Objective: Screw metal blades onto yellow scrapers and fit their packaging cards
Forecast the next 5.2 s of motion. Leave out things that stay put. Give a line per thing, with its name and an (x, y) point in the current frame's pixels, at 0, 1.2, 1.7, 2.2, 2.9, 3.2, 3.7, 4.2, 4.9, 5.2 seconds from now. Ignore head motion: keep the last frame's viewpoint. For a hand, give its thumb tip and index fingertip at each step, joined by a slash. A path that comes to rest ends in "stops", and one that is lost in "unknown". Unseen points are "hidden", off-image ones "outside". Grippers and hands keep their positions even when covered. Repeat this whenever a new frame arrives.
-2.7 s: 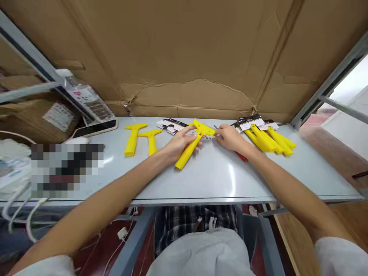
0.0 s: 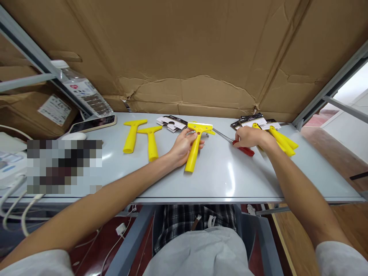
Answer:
red-handled screwdriver: (235, 143) (218, 89) (217, 91) (211, 98) (213, 101) (212, 98) stops
right hand: (233, 148)/(240, 145) (220, 82)/(227, 64) (221, 85)/(227, 66) (227, 88)/(214, 69) (227, 94)/(221, 76) (217, 92)/(221, 79) (221, 82)/(217, 72) (219, 86)/(211, 69) (216, 89)/(214, 72) (227, 93)/(214, 75)

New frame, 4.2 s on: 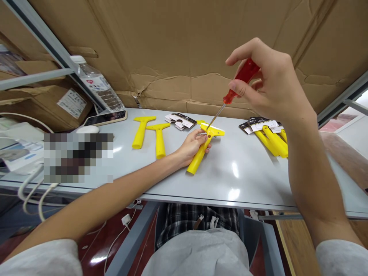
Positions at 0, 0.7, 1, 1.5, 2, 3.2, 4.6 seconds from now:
right hand: (234, 86)/(228, 68) (230, 88)/(230, 71) (242, 93)/(230, 74) (242, 92)/(239, 78) (237, 87)/(238, 76) (232, 88)/(233, 68) (244, 90)/(227, 66)

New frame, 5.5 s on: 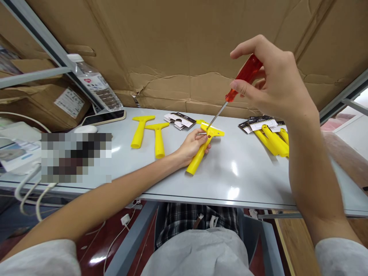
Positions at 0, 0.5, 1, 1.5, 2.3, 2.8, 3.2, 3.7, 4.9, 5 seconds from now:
right hand: (233, 88)/(230, 62) (240, 90)/(225, 62) (238, 88)/(231, 62) (235, 91)/(230, 63) (237, 92)/(226, 65) (230, 94)/(231, 68) (235, 95)/(228, 68) (238, 94)/(227, 68) (230, 94)/(230, 70) (229, 95)/(231, 72)

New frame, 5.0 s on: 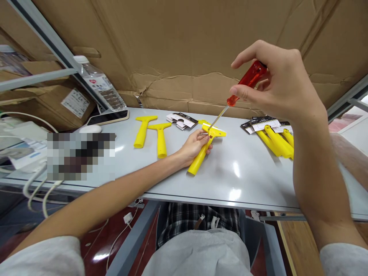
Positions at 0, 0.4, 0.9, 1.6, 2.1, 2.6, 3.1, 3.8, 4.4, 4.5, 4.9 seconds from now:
yellow scraper with metal blade: (205, 147) (205, 147) (205, 147) (205, 148) (204, 147) (204, 148) (203, 143) (202, 138) (206, 139) (206, 141) (211, 140)
red-handled screwdriver: (233, 99) (234, 99) (231, 99) (232, 98) (233, 96) (229, 101) (263, 100) (241, 148) (227, 166) stops
left hand: (214, 137)/(210, 133) (215, 137)/(210, 134) (214, 137)/(210, 134) (214, 137)/(209, 134) (213, 136)/(209, 133) (212, 137)/(208, 134) (208, 132)/(206, 128) (205, 129)/(205, 125) (207, 128)/(208, 126) (208, 129)/(208, 127) (210, 130)/(206, 127)
right hand: (231, 95)/(233, 72) (229, 91)/(236, 74) (237, 92)/(229, 71) (235, 91)/(236, 73) (241, 89)/(239, 72) (232, 91)/(237, 86) (271, 99)/(283, 94) (251, 152)/(254, 148) (211, 145)/(217, 150) (213, 146)/(218, 152) (211, 149)/(213, 148)

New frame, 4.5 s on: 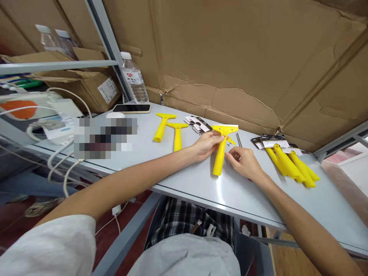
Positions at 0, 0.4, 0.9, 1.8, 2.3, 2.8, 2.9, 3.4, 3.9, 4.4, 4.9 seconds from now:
yellow scraper with metal blade: (222, 148) (226, 148) (233, 146) (236, 144) (236, 144) (244, 139) (245, 139) (250, 137) (263, 134) (257, 137) (248, 140)
black and white packaging card: (198, 123) (198, 123) (198, 123) (205, 126) (210, 122) (213, 114) (216, 116) (225, 122) (224, 129) (231, 132) (226, 149)
left hand: (226, 137)/(226, 135) (228, 139)/(224, 136) (215, 131)/(216, 122) (202, 124)/(198, 114) (206, 129)/(203, 121) (211, 116)/(205, 119) (213, 118)/(207, 120) (222, 134)/(218, 133) (222, 142)/(221, 136) (229, 144)/(229, 139) (228, 148)/(229, 139)
right hand: (227, 154)/(230, 160) (226, 157)/(226, 155) (230, 154)/(230, 152) (235, 151)/(234, 148) (236, 151)/(234, 148) (241, 144)/(241, 141) (241, 143)/(242, 141) (246, 139)/(246, 140) (255, 137)/(257, 139) (251, 139)/(253, 139) (243, 145)/(243, 142)

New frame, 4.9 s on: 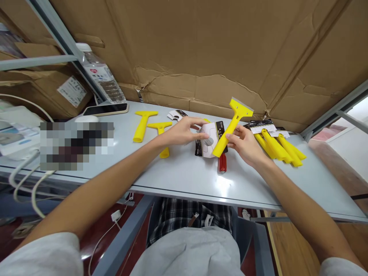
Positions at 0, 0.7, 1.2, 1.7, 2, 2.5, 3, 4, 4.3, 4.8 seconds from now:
yellow scraper with metal blade: (231, 127) (239, 125) (241, 124) (242, 123) (234, 128) (232, 122) (233, 120) (231, 127) (230, 121) (227, 120)
black and white packaging card: (210, 140) (220, 145) (221, 142) (221, 135) (219, 136) (214, 129) (218, 126) (218, 126) (222, 125) (247, 109)
left hand: (210, 138)/(212, 129) (215, 143)/(211, 137) (219, 143)/(211, 135) (221, 140)/(205, 134) (220, 138)/(206, 128) (219, 136)/(210, 123) (220, 134)/(214, 125) (216, 130)/(212, 135) (214, 128)/(213, 131) (214, 130)/(214, 132)
right hand: (225, 133)/(227, 131) (230, 126)/(232, 129) (230, 127)/(235, 127) (230, 127)/(235, 126) (218, 137)/(220, 134) (225, 135)/(228, 120) (225, 131)/(225, 131) (226, 131)/(226, 136) (223, 133)/(221, 138) (248, 116)/(255, 119)

